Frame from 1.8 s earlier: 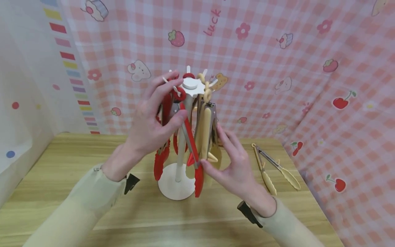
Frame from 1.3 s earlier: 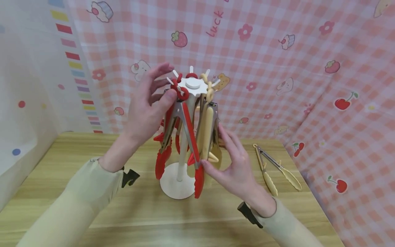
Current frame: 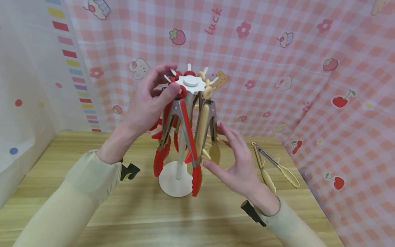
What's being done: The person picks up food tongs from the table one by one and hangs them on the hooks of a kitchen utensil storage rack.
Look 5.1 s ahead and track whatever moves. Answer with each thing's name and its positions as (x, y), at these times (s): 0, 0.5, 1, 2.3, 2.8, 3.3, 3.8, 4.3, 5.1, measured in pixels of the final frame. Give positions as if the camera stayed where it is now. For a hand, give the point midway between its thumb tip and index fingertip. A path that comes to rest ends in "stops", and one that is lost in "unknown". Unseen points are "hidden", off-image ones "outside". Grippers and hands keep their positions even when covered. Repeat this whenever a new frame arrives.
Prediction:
yellow silicone-tipped tongs: (273, 168) (273, 168) (273, 168) (273, 168) (273, 168) (266, 165) (265, 165) (268, 164) (263, 164)
yellow silicone-tipped tongs: (206, 135) (198, 122) stops
white rotating utensil rack: (183, 131) (183, 131) (182, 131) (180, 127) stops
left hand: (181, 77) (180, 77) (180, 78) (176, 79) (174, 79) (174, 80) (180, 93) stops
right hand: (211, 140) (231, 131) (245, 133) (262, 143) (261, 148) (262, 155) (262, 158) (261, 161) (261, 161)

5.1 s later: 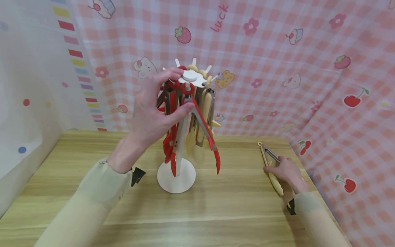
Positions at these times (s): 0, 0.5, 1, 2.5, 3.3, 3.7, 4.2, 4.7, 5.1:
yellow silicone-tipped tongs: (273, 168) (271, 167) (261, 159) (249, 148) (247, 146) (246, 146) (246, 144) (241, 142) (238, 139)
right hand: (267, 162) (263, 164) (256, 152) (244, 145) (241, 144) (241, 145) (240, 144) (235, 143) (232, 140)

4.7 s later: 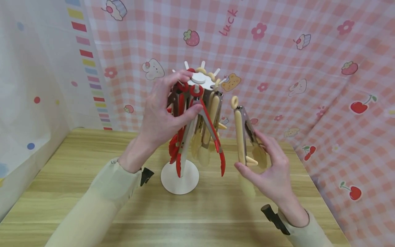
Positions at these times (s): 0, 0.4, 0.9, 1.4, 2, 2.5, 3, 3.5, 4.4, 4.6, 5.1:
yellow silicone-tipped tongs: (248, 145) (245, 142) (243, 138) (241, 136) (238, 133) (238, 134) (236, 133) (232, 134) (229, 133) (228, 133) (222, 136)
right hand: (241, 146) (238, 142) (238, 138) (236, 138) (233, 134) (232, 134) (231, 134) (230, 136) (227, 136) (225, 137) (219, 141)

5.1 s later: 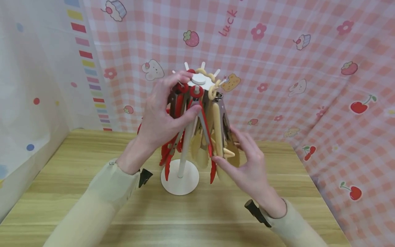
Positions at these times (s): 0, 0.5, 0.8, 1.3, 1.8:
right hand: (219, 141) (211, 142) stops

